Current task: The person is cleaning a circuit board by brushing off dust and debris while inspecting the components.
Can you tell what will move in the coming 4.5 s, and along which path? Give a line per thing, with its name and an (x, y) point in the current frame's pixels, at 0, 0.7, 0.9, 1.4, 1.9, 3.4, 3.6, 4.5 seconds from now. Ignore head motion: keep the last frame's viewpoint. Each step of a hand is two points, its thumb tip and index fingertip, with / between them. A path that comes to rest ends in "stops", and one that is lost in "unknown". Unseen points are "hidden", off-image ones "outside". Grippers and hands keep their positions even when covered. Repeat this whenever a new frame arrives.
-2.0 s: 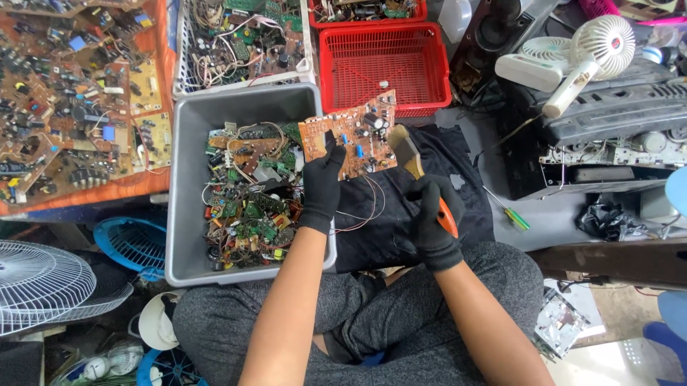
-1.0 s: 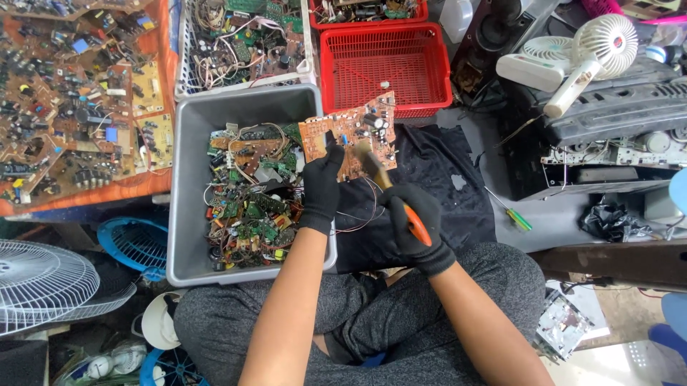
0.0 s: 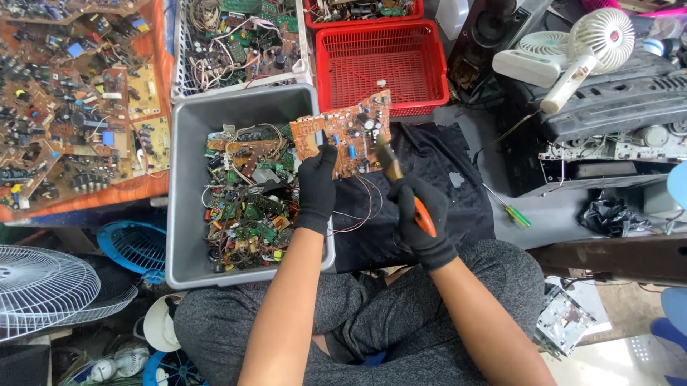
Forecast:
orange-brown circuit board with wires: (343, 136) (350, 143) (352, 147) (353, 150) (354, 149) (348, 145) (346, 142) (344, 140)
paintbrush with orange handle: (405, 188) (439, 176) (416, 173) (421, 166) (386, 158) (439, 168) (413, 170) (397, 187)
left hand: (330, 133)/(332, 169) (335, 138)/(332, 175) (337, 138)/(332, 175) (340, 141)/(332, 179) (342, 149)/(339, 180) (336, 138)/(328, 173) stops
right hand: (402, 191)/(393, 197) (439, 172)/(423, 187) (414, 173)/(403, 178) (415, 169)/(404, 165) (378, 149)/(365, 151) (442, 162)/(425, 169) (408, 168)/(403, 171) (391, 182)/(383, 195)

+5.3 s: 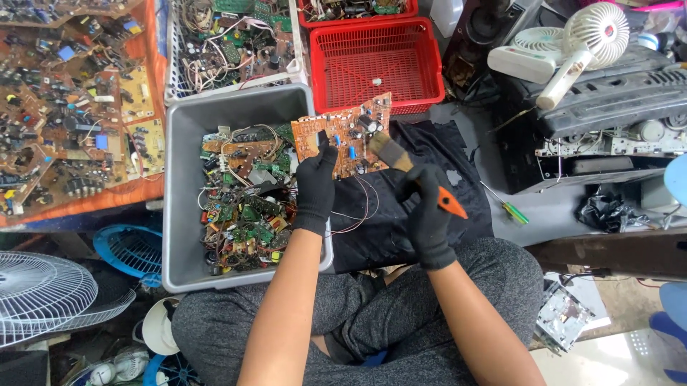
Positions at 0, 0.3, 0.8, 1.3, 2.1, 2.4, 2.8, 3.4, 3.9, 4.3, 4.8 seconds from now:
orange-brown circuit board with wires: (343, 138) (341, 137) (342, 137) (342, 137) (337, 134) (337, 138) (328, 136) (342, 139) stops
paintbrush with orange handle: (418, 176) (394, 191) (394, 189) (398, 195) (373, 208) (404, 179) (400, 177) (404, 186) (401, 192) stops
left hand: (333, 133)/(329, 169) (332, 132)/(330, 171) (331, 135)/(332, 171) (331, 138)/(333, 172) (326, 144)/(327, 169) (319, 139)/(327, 166) (316, 143)/(323, 153) (328, 136)/(332, 152) stops
right hand: (425, 169)/(407, 181) (394, 181)/(383, 203) (386, 191)/(379, 194) (394, 186)/(382, 199) (368, 210)/(358, 210) (398, 176)/(392, 180) (389, 174)/(383, 179) (395, 176)/(390, 186) (390, 175)/(387, 198) (386, 178)/(381, 193) (387, 180)/(380, 197)

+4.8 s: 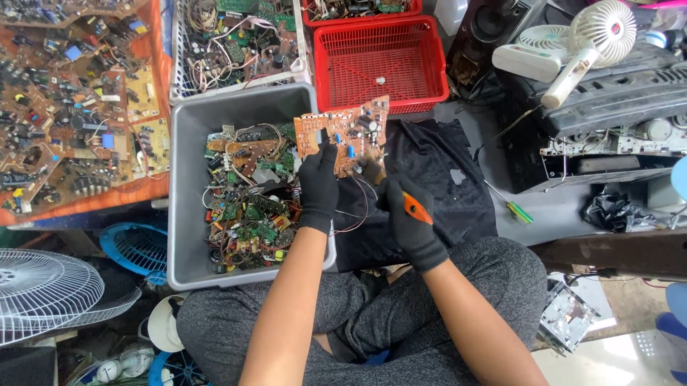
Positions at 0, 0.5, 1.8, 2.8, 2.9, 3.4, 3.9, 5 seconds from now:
paintbrush with orange handle: (396, 191) (393, 191) (388, 187) (410, 152) stops
right hand: (387, 178)/(379, 195) (382, 182)/(378, 195) (374, 185)/(376, 181) (397, 152)/(402, 140) (397, 152)/(402, 140) (391, 152)/(400, 142) (388, 150)/(398, 141) (397, 150)/(402, 142)

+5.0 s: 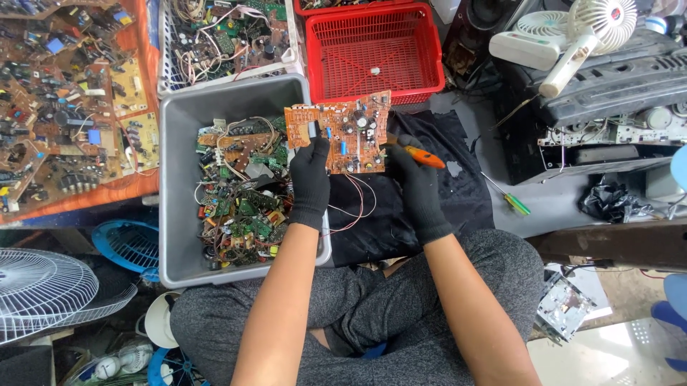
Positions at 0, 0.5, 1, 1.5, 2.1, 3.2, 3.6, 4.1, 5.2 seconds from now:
paintbrush with orange handle: (406, 149) (404, 150) (403, 151) (407, 148) (417, 152) (405, 148) (402, 157) (411, 152) (403, 178)
right hand: (393, 147)/(398, 138) (383, 153)/(397, 145) (381, 156)/(398, 149) (388, 148)/(397, 144) (418, 140)/(405, 136) (390, 155)/(400, 146) (384, 161)/(388, 160) (397, 154)/(403, 154) (398, 167)/(393, 190)

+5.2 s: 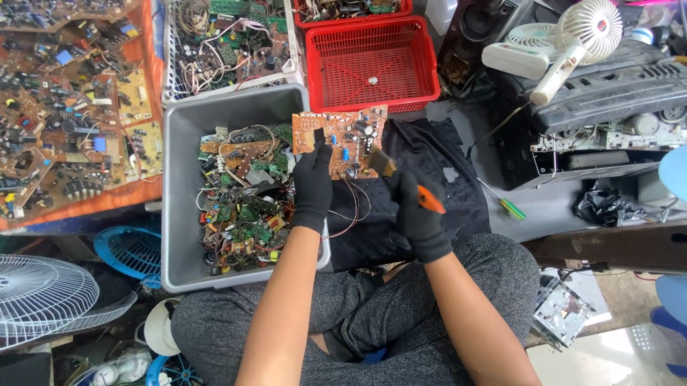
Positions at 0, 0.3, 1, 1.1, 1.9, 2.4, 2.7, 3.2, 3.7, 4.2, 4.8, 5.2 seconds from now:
paintbrush with orange handle: (406, 181) (401, 180) (421, 175) (432, 164) (415, 149) (422, 150) (403, 174) (391, 192) (373, 199) (386, 189) (397, 184) (379, 193)
left hand: (329, 139)/(322, 143) (329, 140)/(324, 144) (326, 140)/(323, 144) (325, 141)/(323, 144) (329, 147)/(330, 153) (332, 147)/(329, 153) (329, 144)/(326, 149) (333, 143)/(329, 147) (331, 142)/(336, 151) (325, 146)/(325, 150) (325, 141)/(328, 151) (325, 140)/(331, 155)
right hand: (401, 171)/(395, 193) (392, 169)/(387, 191) (418, 169)/(408, 181) (418, 160)/(415, 168) (382, 158)/(404, 146) (403, 154)/(415, 145) (398, 176)/(392, 171) (375, 185)/(378, 186) (364, 201)/(361, 195) (381, 192)/(375, 193) (393, 182)/(384, 190) (363, 191)/(361, 195)

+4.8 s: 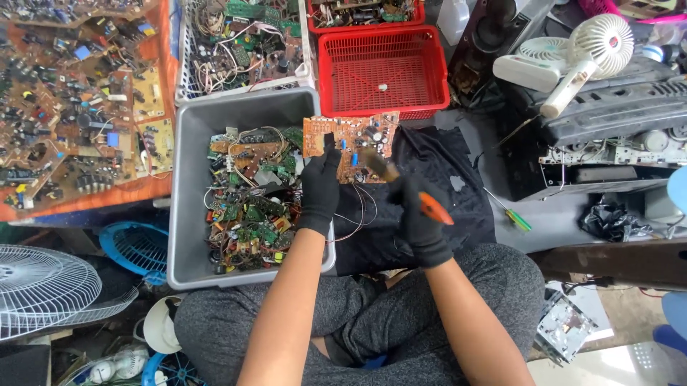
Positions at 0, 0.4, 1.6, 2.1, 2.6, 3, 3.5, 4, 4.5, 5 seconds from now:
orange-brown circuit board with wires: (349, 148) (349, 147) (347, 144) (346, 146) (344, 142) (342, 133) (344, 138) (350, 136) (356, 139) (358, 137)
paintbrush with orange handle: (406, 187) (387, 194) (422, 169) (421, 173) (421, 174) (425, 177) (423, 186) (412, 186) (412, 196) (394, 198)
left hand: (335, 141)/(336, 150) (334, 140)/(339, 155) (336, 144)/(332, 150) (334, 143)/(334, 152) (328, 143)/(332, 154) (328, 142)/(328, 146) (329, 146)/(330, 147) (334, 146)/(341, 175) (340, 146)/(339, 178) (342, 141)/(344, 175)
right hand: (402, 184)/(393, 191) (372, 191)/(369, 196) (425, 162)/(415, 164) (419, 164)/(409, 169) (422, 168)/(410, 174) (437, 173)/(416, 178) (428, 179)/(411, 189) (404, 182)/(396, 186) (417, 194)/(403, 202) (388, 196)/(381, 200)

